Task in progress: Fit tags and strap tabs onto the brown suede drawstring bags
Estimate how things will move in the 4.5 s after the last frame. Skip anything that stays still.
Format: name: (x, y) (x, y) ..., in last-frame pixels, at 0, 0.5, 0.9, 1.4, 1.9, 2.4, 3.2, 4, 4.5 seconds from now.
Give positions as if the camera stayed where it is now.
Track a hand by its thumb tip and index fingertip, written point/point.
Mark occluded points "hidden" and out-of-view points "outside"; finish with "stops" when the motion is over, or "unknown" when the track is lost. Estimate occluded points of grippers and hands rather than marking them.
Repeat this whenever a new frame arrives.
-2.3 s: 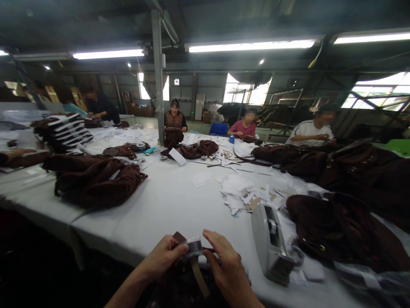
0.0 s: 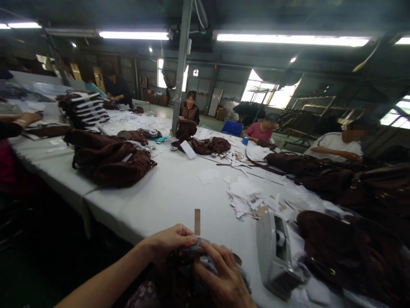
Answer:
brown suede drawstring bag: (183, 287) (184, 287) (184, 288) (183, 286) (183, 285) (183, 293) (181, 295) (183, 296) (187, 295)
coiled strap in plastic wrap: (197, 246) (197, 248) (197, 251) (196, 250) (198, 252) (197, 255) (194, 256) (192, 254) (191, 252)
tan cardboard strip: (197, 224) (197, 230) (200, 235) (197, 228) (194, 228) (198, 238) (197, 236) (198, 235) (196, 232)
left hand: (199, 240)/(193, 250) (201, 246)/(192, 256) (200, 250)/(190, 261) (197, 251)/(193, 259) (197, 250)/(192, 258) (195, 262)/(194, 266) (195, 263)/(193, 265) (198, 261)/(196, 264) (199, 258)/(204, 262)
right hand: (212, 269)/(196, 264) (205, 251)/(200, 249) (203, 246)/(200, 252) (207, 254)/(203, 258) (210, 261)/(205, 263) (205, 251)/(203, 257) (205, 264)/(196, 249) (204, 262)/(194, 255) (204, 259)/(195, 243)

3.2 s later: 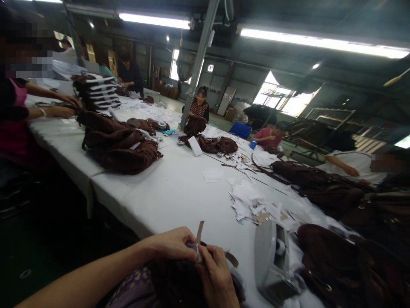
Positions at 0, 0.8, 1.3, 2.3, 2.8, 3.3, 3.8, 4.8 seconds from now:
brown suede drawstring bag: (179, 287) (182, 288) (185, 288) (187, 290) (188, 291) (189, 291) (197, 295) (186, 289)
coiled strap in plastic wrap: (195, 252) (193, 250) (193, 247) (193, 259) (192, 261) (193, 257) (196, 258) (201, 253)
left hand: (196, 258)/(194, 261) (199, 257)/(197, 260) (200, 255)/(205, 259) (194, 251)/(193, 255) (199, 256)/(198, 262) (195, 257)/(198, 256) (204, 261)/(206, 264) (203, 253)/(209, 253)
right hand: (205, 261)/(198, 246) (203, 259)/(194, 251) (204, 256)/(196, 239) (202, 267)/(195, 259) (199, 262)/(194, 256) (200, 271)/(198, 249) (201, 260)/(198, 254) (210, 272)/(203, 271)

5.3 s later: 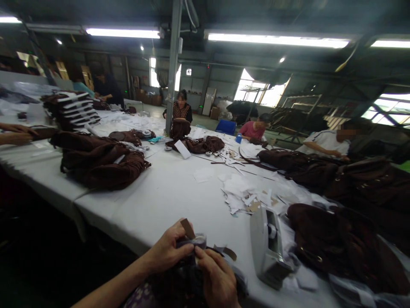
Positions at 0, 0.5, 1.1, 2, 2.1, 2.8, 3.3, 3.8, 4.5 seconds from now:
brown suede drawstring bag: (181, 287) (182, 290) (181, 286) (183, 290) (183, 290) (181, 294) (188, 297) stops
coiled strap in plastic wrap: (195, 243) (196, 246) (195, 243) (191, 249) (190, 248) (186, 254) (188, 260) (181, 254) (191, 252)
tan cardboard strip: (188, 228) (189, 228) (188, 226) (195, 234) (194, 233) (191, 230) (193, 233) (188, 222) (179, 221)
left hand: (195, 246)/(196, 246) (197, 246)/(200, 245) (197, 242)/(199, 244) (195, 255)/(202, 254) (197, 252)/(201, 255) (194, 234)/(190, 248) (195, 235)/(190, 250) (188, 213)/(187, 229) (194, 264)/(197, 245)
right hand: (204, 264)/(195, 258) (205, 256)/(199, 253) (204, 262)/(198, 258) (198, 241)/(199, 244) (200, 240)/(201, 238) (200, 257)/(191, 240) (199, 267)/(190, 252) (190, 266)/(189, 270) (199, 259)/(197, 258)

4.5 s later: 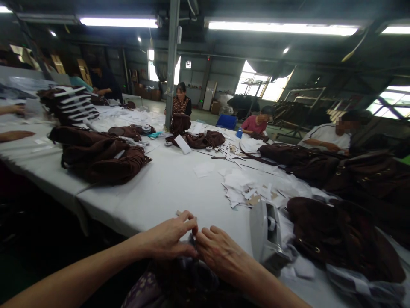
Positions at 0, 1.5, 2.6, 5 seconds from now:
brown suede drawstring bag: (189, 287) (198, 290) hidden hidden
tan cardboard strip: (181, 214) (189, 218) (189, 218) hidden
left hand: (195, 255)/(198, 237) (199, 236)/(197, 251) (201, 237)/(200, 253) unknown
right hand: (200, 250)/(198, 249) (198, 248)/(192, 233) (200, 243)/(201, 238) unknown

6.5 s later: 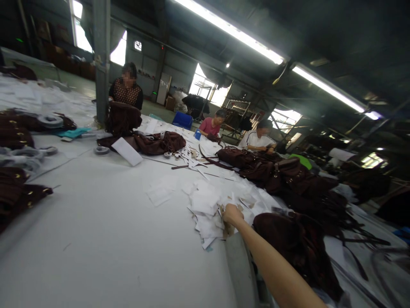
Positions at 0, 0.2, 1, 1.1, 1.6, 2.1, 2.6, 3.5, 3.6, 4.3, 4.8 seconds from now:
tan cardboard strip: (222, 212) (226, 208) (211, 233) outside outside outside outside outside outside outside outside
right hand: (223, 211)/(226, 209) (226, 208)/(229, 208) (216, 244)/(214, 246) outside outside outside outside outside outside outside outside

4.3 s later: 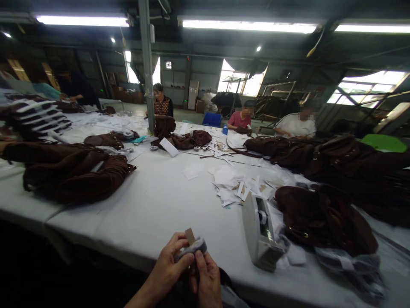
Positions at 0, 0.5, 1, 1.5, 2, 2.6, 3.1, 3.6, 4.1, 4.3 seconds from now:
brown suede drawstring bag: (186, 298) (186, 298) (186, 298) (179, 299) (182, 299) (178, 300) (177, 304) (178, 303) stops
coiled strap in plastic wrap: (193, 248) (198, 245) (193, 243) (192, 248) (191, 253) (193, 250) (188, 254) stops
tan cardboard strip: (190, 237) (191, 245) (187, 239) (194, 267) (198, 266) (193, 260) (192, 255) (195, 245) (195, 241) (192, 238)
left hand: (194, 254)/(198, 245) (191, 253)/(198, 245) (190, 247)/(191, 249) (191, 249)/(191, 253) (194, 256)/(199, 256) (193, 246)/(191, 250) (197, 254)/(195, 254) (199, 258)/(199, 258) (195, 267)/(197, 260) (196, 266)/(198, 263)
right hand: (198, 252)/(189, 254) (196, 251)/(190, 255) (194, 245)/(190, 250) (201, 251)/(202, 246) (197, 241)/(194, 245) (209, 271)/(195, 263) (200, 268)/(187, 265) (196, 253)/(196, 257) (198, 254)/(199, 254) (201, 261)/(193, 248)

